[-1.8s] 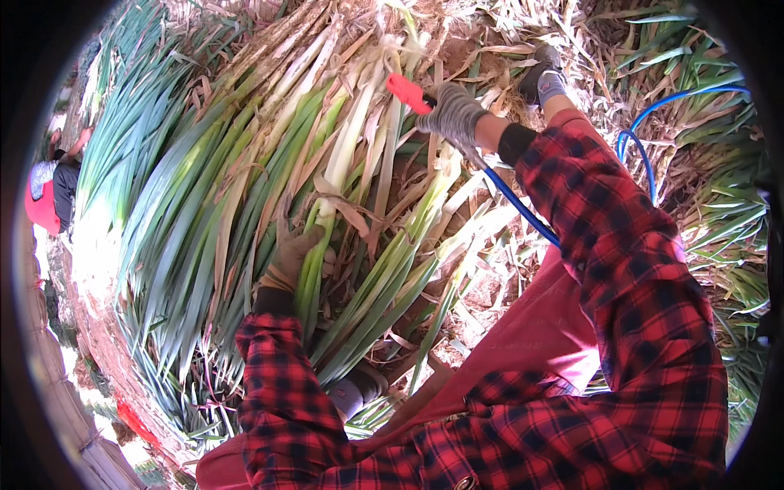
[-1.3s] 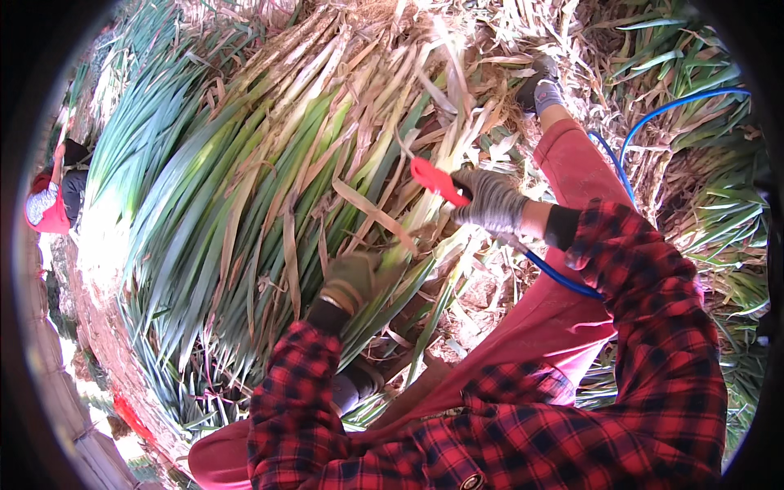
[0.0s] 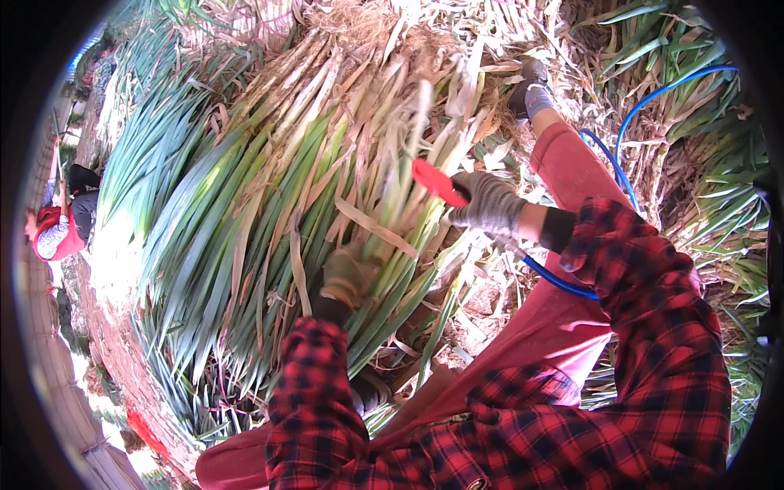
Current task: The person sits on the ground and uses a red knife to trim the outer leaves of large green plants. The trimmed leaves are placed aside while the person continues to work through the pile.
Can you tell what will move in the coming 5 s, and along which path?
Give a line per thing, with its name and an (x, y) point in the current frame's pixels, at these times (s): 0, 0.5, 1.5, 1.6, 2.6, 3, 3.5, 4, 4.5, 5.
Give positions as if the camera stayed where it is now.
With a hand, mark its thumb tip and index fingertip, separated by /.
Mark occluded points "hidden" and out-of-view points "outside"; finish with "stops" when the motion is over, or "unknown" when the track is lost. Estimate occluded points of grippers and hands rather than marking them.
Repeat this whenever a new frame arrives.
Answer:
red air blow gun with blue hose: (439, 184) (428, 213) (409, 248) (407, 261) (423, 151) (431, 102) (439, 133) (444, 208) (422, 211) (425, 208)
large green onion: hidden (361, 184) (338, 222) (339, 222) (348, 214) (351, 209) (355, 210) (371, 217) (387, 184) (387, 184)
left hand: (382, 261)/(365, 247) (369, 205)/(357, 186) (338, 240)/(331, 238) (337, 238)/(332, 237) (330, 239)/(327, 241) (328, 241)/(326, 241) (335, 240)/(333, 242) (350, 223)/(337, 214) (334, 175)/(305, 146) (342, 181)/(311, 151)
right hand: (452, 225)/(452, 205) (449, 239)/(443, 216) (432, 275)/(433, 256) (430, 287)/(430, 267) (439, 177)/(443, 161) (436, 127)/(446, 114) (452, 160)/(462, 150) (462, 245)/(454, 219) (442, 249)/(429, 206) (447, 245)/(432, 208)

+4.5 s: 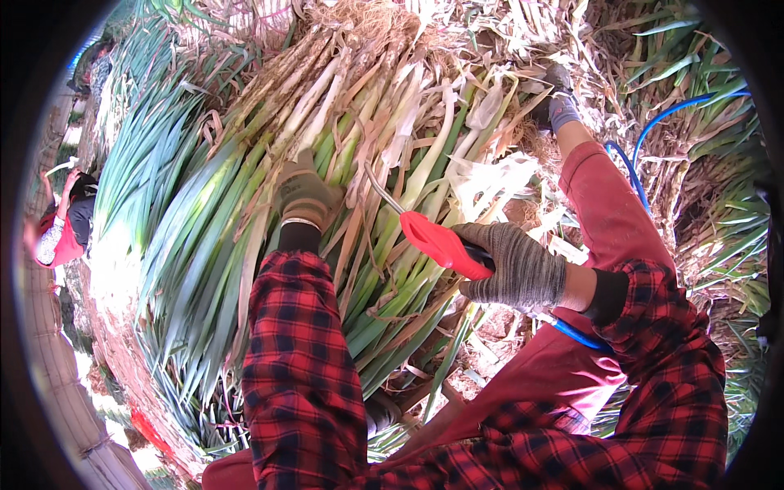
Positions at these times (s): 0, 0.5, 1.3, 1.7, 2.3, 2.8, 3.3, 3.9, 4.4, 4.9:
red air blow gun with blue hose: (443, 245) (447, 240) (429, 329) (431, 288) (433, 164) (427, 137) (456, 212) (436, 318) (430, 290) (459, 200)
large green onion: (298, 153) (305, 160) (357, 275) (352, 265) (363, 259) (365, 261) (391, 263) (427, 256) stops
left hand: (342, 191)/(309, 157) (351, 196)/(316, 162) (353, 289)/(318, 256) (349, 285)/(320, 254) (344, 289)/(318, 257) (345, 290)/(321, 256) (394, 285)/(379, 240) (355, 268)/(339, 249) (347, 255)/(339, 251) (345, 253)/(340, 250)
right hand: (465, 291)/(451, 238) (470, 284)/(454, 238) (458, 357)/(452, 326) (457, 314)/(459, 289) (445, 199)/(457, 182) (435, 176)/(445, 153) (476, 252)/(477, 229) (460, 348)/(458, 320) (454, 319)/(452, 297) (473, 236)/(476, 217)

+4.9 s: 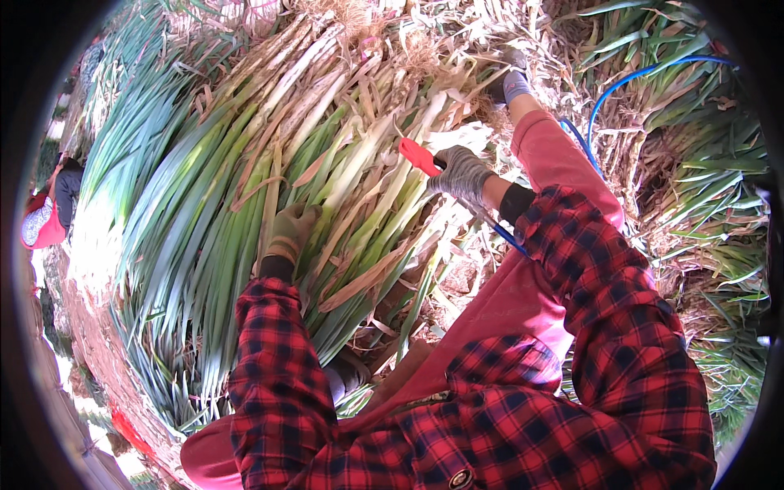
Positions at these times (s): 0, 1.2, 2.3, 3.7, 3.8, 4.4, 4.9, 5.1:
red air blow gun with blue hose: (419, 157) (425, 125) (429, 139) (428, 198) (419, 226) (432, 151) (432, 152) (435, 127)
large green onion: (331, 198) (325, 197) (374, 212) (408, 195) stops
left hand: (316, 208)/(312, 209) (316, 215)/(309, 210) (364, 263)/(352, 246) (372, 231)/(352, 217) (369, 229)/(350, 210) (378, 233)/(364, 217) (379, 233)/(364, 220) (386, 240)/(371, 227)
right hand: (432, 187)/(435, 173) (434, 152)/(441, 138) (443, 173)/(445, 158) (448, 227)/(445, 214) (443, 254)/(438, 240) (446, 178)/(452, 169) (443, 177)/(455, 165) (443, 152)/(451, 135)

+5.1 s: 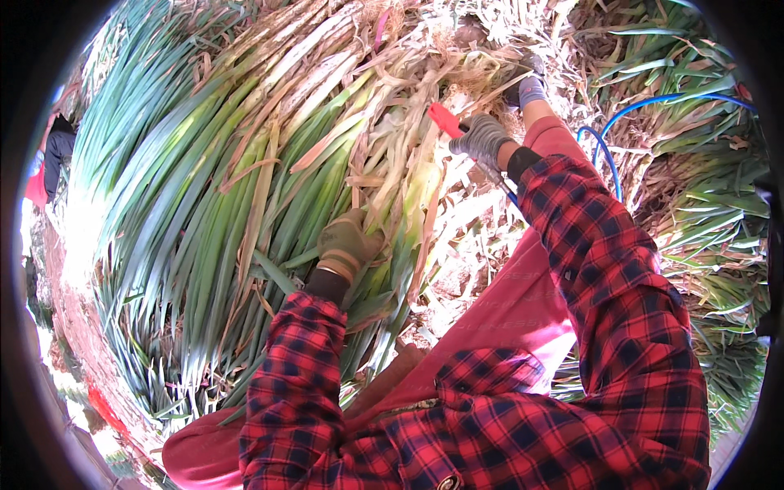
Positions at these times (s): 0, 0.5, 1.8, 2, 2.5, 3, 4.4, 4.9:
red air blow gun with blue hose: (446, 121) (460, 139) (390, 244) (410, 168) (414, 150) (430, 107) (408, 246) (433, 122)
left hand: (382, 234)/(366, 219) (380, 231)/(370, 216) (323, 218)/(311, 209) (320, 217)/(310, 210) (320, 215)/(316, 211) (322, 211)/(317, 210) (336, 216)/(319, 213) (338, 219)/(320, 217)
right hand: (452, 149)/(461, 132) (465, 169)/(467, 155) (413, 264)/(403, 241) (425, 199)/(429, 181) (427, 182)/(430, 164) (436, 135)/(451, 126) (431, 273)/(431, 253) (439, 152)/(454, 141)

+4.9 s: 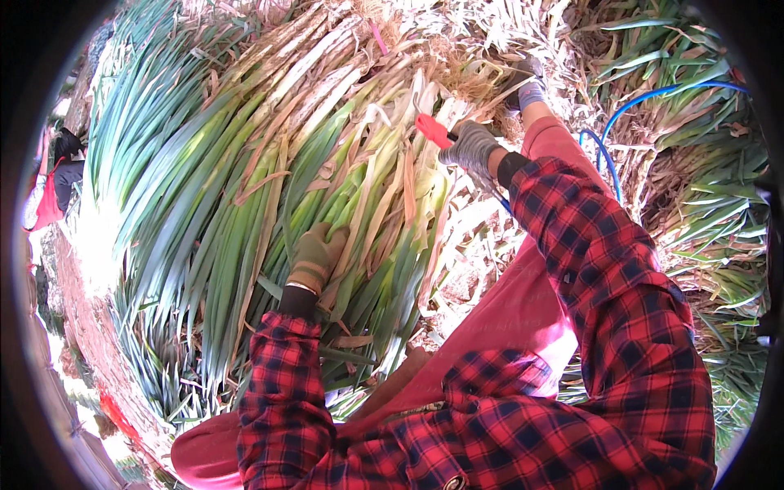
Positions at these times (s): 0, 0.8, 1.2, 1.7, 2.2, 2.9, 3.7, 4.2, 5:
red air blow gun with blue hose: (434, 131) (437, 172) (442, 183) (427, 196) (414, 187) (370, 226) (407, 125) (421, 114) (384, 165)
large green onion: (343, 202) (361, 189) (395, 212) hidden hidden hidden hidden hidden hidden
large green onion: hidden hidden hidden (333, 175) (326, 180) (315, 196) (313, 199) (332, 198) hidden
left hand: (346, 228)/(328, 227) (371, 207)/(348, 193) (400, 223)/(376, 210) (330, 197)/(319, 176) (321, 199)/(308, 189) (307, 218)/(308, 220) (306, 219)/(308, 222) (325, 228)/(321, 222) (336, 181)/(329, 168)
right hand: (441, 160)/(456, 148) (451, 207)/(450, 192) (453, 217)/(453, 198) (442, 230)/(441, 210) (431, 221)/(434, 204) (393, 250)/(396, 234) (417, 149)/(430, 142) (422, 147)/(434, 142) (403, 192)/(410, 178)

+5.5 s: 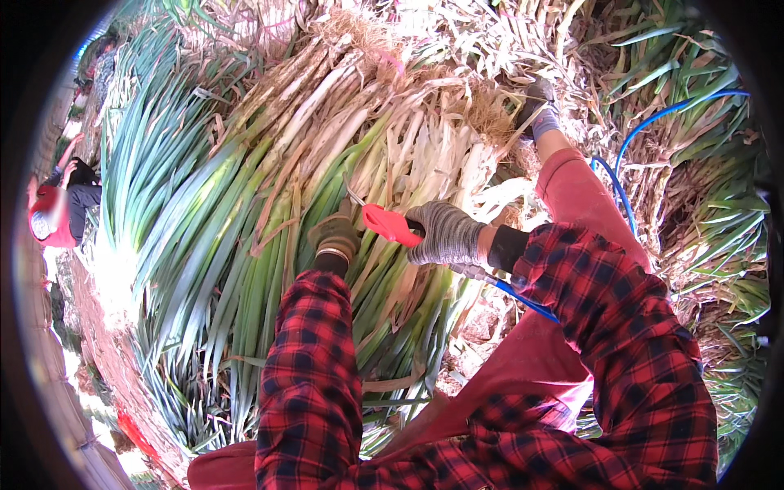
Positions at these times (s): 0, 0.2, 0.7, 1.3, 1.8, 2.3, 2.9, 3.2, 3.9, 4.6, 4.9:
red air blow gun with blue hose: (391, 225) (397, 220) (444, 190) (432, 334) (460, 204) (459, 182) (431, 224) (428, 296) (419, 293) (421, 206) (430, 156)
large green onion: hidden hidden (309, 194) (362, 257) (370, 255) (372, 259) hidden hidden hidden hidden hidden
left hand: (353, 230)/(344, 201) (356, 240)/(342, 227) (323, 241)/(300, 208) (376, 285)/(355, 266) (377, 289)/(356, 269) (382, 295)/(360, 274) (361, 275)/(356, 271) (359, 277)/(349, 263) (348, 270)/(339, 271) (357, 276)/(345, 271) (361, 276)/(348, 266)
right hand: (413, 255)/(414, 234) (418, 252)/(420, 232) (452, 234)/(460, 215) (458, 356)/(458, 334) (469, 234)/(479, 220) (465, 215)/(476, 202) (447, 251)/(456, 239) (451, 326)/(454, 309) (441, 325)/(443, 306) (434, 237)/(445, 221) (440, 182)/(458, 175)

